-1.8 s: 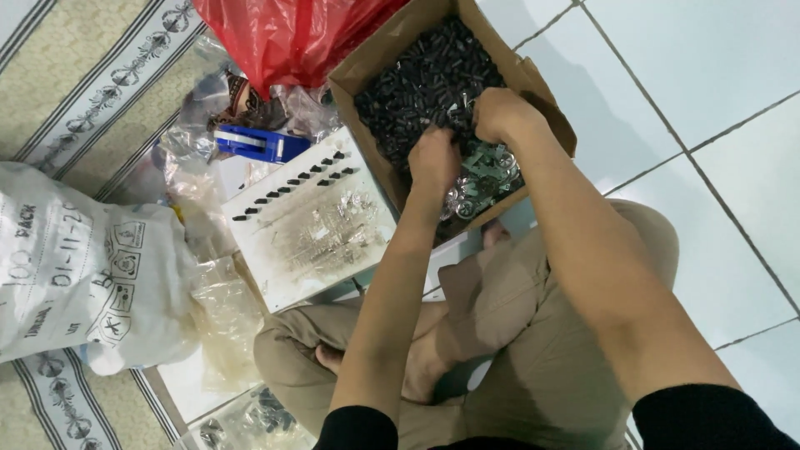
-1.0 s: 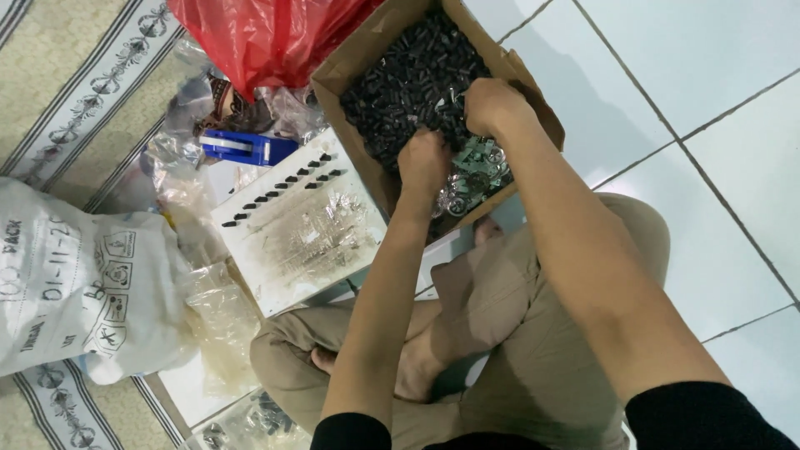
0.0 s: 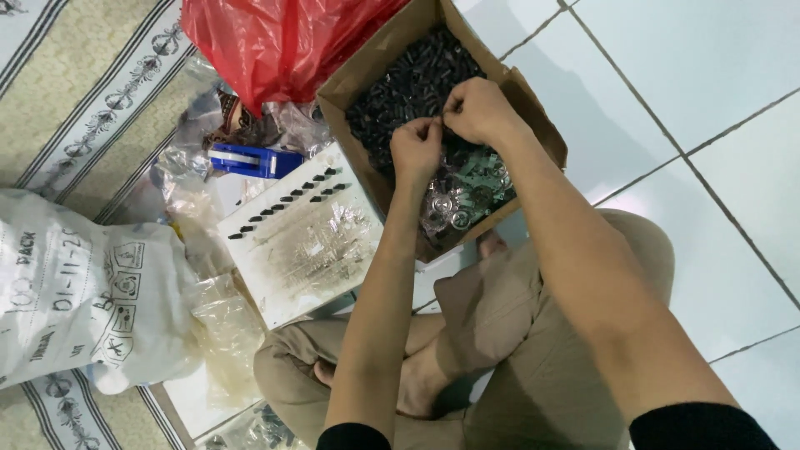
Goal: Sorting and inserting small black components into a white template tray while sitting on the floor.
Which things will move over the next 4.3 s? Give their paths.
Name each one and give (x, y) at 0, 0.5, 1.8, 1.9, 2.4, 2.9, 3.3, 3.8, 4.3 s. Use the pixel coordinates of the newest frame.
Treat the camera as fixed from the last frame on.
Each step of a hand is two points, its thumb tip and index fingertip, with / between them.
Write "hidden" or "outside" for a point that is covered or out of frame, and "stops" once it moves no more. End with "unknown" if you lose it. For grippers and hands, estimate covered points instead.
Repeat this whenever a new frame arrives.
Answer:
small black plastic component: (438, 120) hidden (305, 251) (301, 250) (306, 247) (292, 234) (247, 213) (271, 198) (269, 213)
left hand: (434, 124)/(438, 126) (449, 152)/(446, 146) (310, 249)/(313, 236) (308, 247)/(311, 234) (317, 245)/(314, 235) (298, 239)/(296, 224) (286, 237)/(262, 210) (305, 233)/(280, 204) (290, 253)/(297, 276)
right hand: (453, 119)/(451, 119) (456, 107)/(456, 113) (318, 248)/(315, 247) (315, 250)/(312, 249) (316, 245)/(316, 245) (315, 237)/(309, 226) (267, 206)/(257, 204) (290, 193)/(278, 187) (364, 53)/(401, 85)

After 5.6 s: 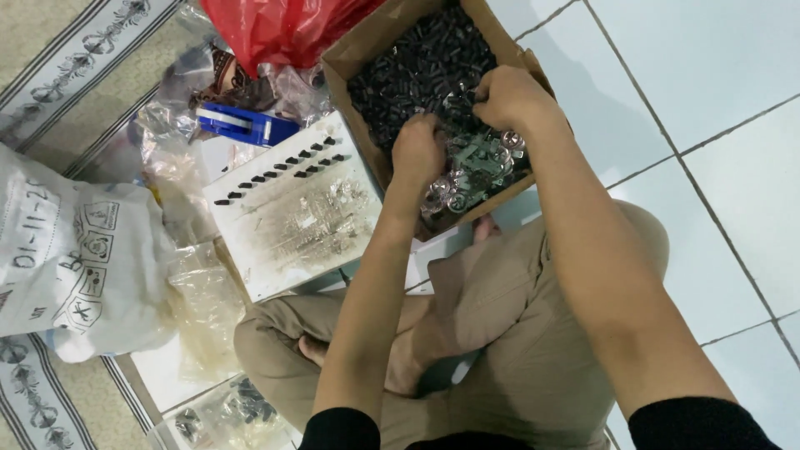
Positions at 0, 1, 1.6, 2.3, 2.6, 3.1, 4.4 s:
left hand: (436, 135)/(438, 132) (415, 148)/(417, 138) (428, 153)/(437, 131) (424, 154)/(428, 129) (424, 150)/(426, 131) (434, 155)/(437, 140) (430, 156)/(428, 140)
right hand: (484, 112)/(483, 99) (448, 133)/(450, 131) (458, 124)/(458, 113) (460, 120)/(456, 114) (451, 121)/(456, 118) (467, 105)/(467, 101) (446, 120)/(449, 119)

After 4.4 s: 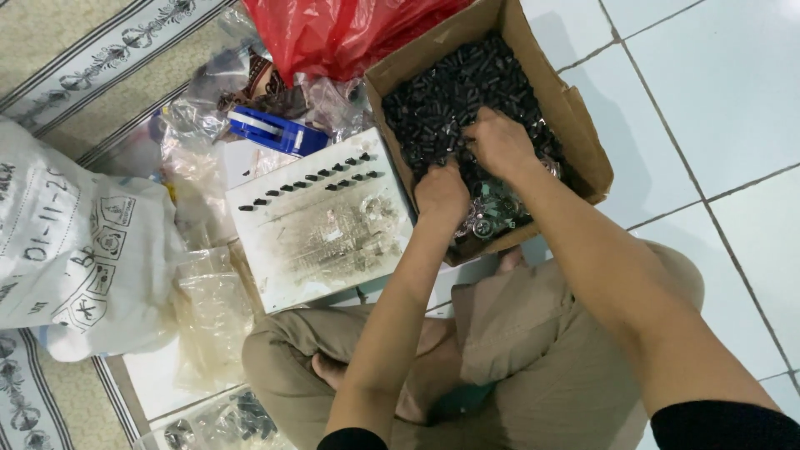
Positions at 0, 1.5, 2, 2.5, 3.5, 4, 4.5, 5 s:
small black plastic component: hidden hidden hidden (388, 208) (375, 233) (382, 226) (388, 219) (390, 215)
left hand: (451, 179)/(449, 163) (457, 169)/(451, 137) (455, 161)/(454, 140) (380, 231)/(379, 214) (365, 252)/(361, 243) (366, 248)/(363, 240) (363, 246)/(362, 236) (358, 244)/(357, 236)
right hand: (470, 145)/(473, 144) (479, 132)/(480, 133) (483, 123)/(486, 117) (453, 145)/(451, 143) (367, 253)/(362, 252) (376, 244)/(374, 242) (376, 241)/(376, 237) (381, 233)/(382, 233)

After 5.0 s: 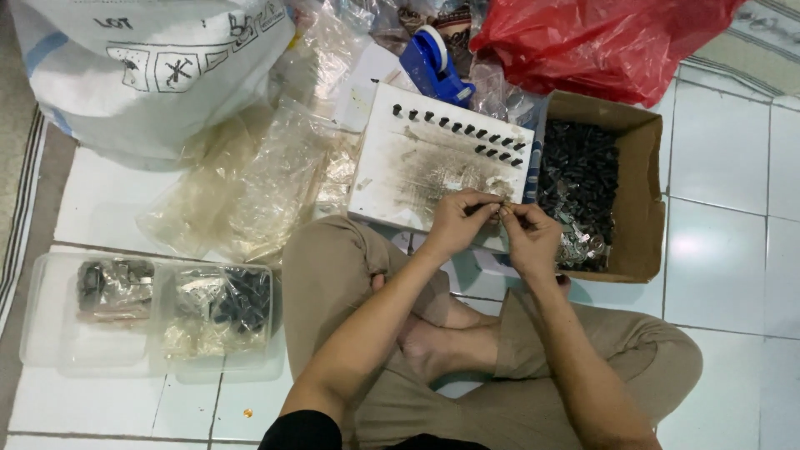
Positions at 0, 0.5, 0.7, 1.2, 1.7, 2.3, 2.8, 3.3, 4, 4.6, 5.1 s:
small black plastic component: (502, 205) (487, 154) (475, 146) (474, 148) (463, 155) stops
left hand: (493, 207)/(501, 200) (476, 184)/(467, 152) (477, 190)/(464, 155) (481, 194)/(466, 157) (500, 203)/(490, 217) (572, 210)/(575, 208) (561, 208)/(558, 213) (577, 212)/(575, 209) (569, 193)/(569, 195) (473, 226)/(478, 220) (480, 227)/(485, 221)
right hand: (503, 212)/(505, 212) (495, 154)/(492, 150) (478, 148)/(479, 144) (479, 148)/(478, 138) (638, 209)/(652, 201) (599, 218)/(598, 206) (577, 204)/(572, 205) (575, 199)/(571, 201) (607, 190)/(599, 188) (505, 233)/(499, 231) (500, 232)/(497, 226)

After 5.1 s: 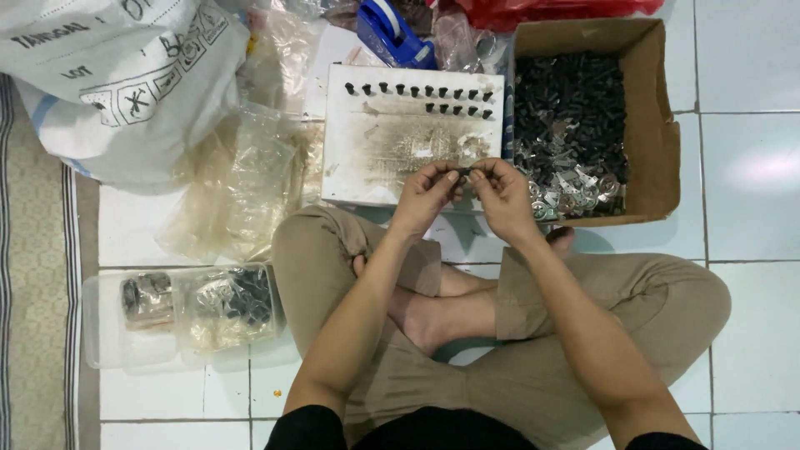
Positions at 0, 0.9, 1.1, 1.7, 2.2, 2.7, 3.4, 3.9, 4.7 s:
small black plastic component: (464, 172) (471, 174) (471, 167) (439, 113) (427, 103) (411, 114) stops
left hand: (454, 175)/(460, 169) (463, 175)/(465, 167) (461, 172)/(463, 163) (433, 152)/(413, 116) (436, 152)/(412, 117) (438, 153)/(414, 119) (546, 183)/(540, 179) (546, 154)/(549, 154) (564, 167)/(566, 159)
right hand: (475, 176)/(471, 171) (477, 179)/(474, 175) (475, 173)/(474, 169) (437, 117)/(436, 108) (421, 106)/(419, 99) (451, 92)/(453, 79) (592, 164)/(593, 156) (580, 166)/(573, 155) (568, 163)/(562, 160)

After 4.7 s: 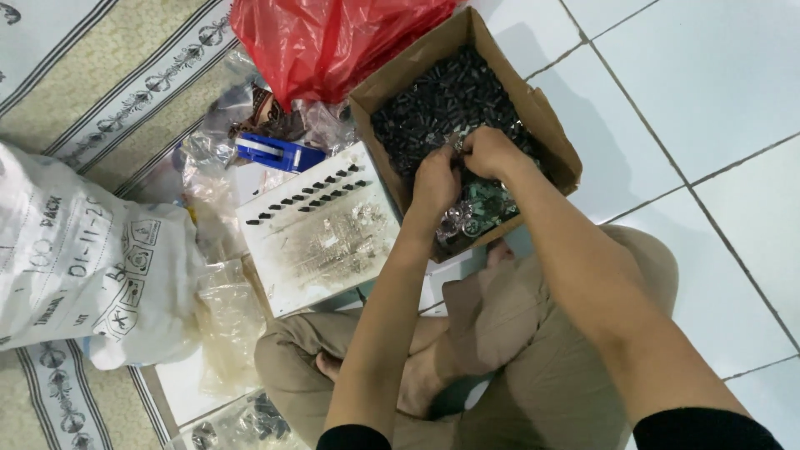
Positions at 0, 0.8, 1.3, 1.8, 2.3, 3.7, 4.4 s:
small black plastic component: hidden hidden (379, 223) (341, 263) (340, 265) (265, 231) (278, 230)
left hand: (456, 171)/(455, 160) (456, 176)/(448, 154) (378, 239)/(378, 226) (334, 282)/(332, 270) (329, 281)/(327, 269) (287, 265)/(263, 242) (298, 259)/(273, 235)
right hand: (466, 158)/(464, 154) (484, 145)/(485, 155) (431, 163)/(432, 156) (349, 270)/(346, 265) (340, 271)/(337, 270) (263, 236)/(258, 236) (269, 235)/(261, 229)

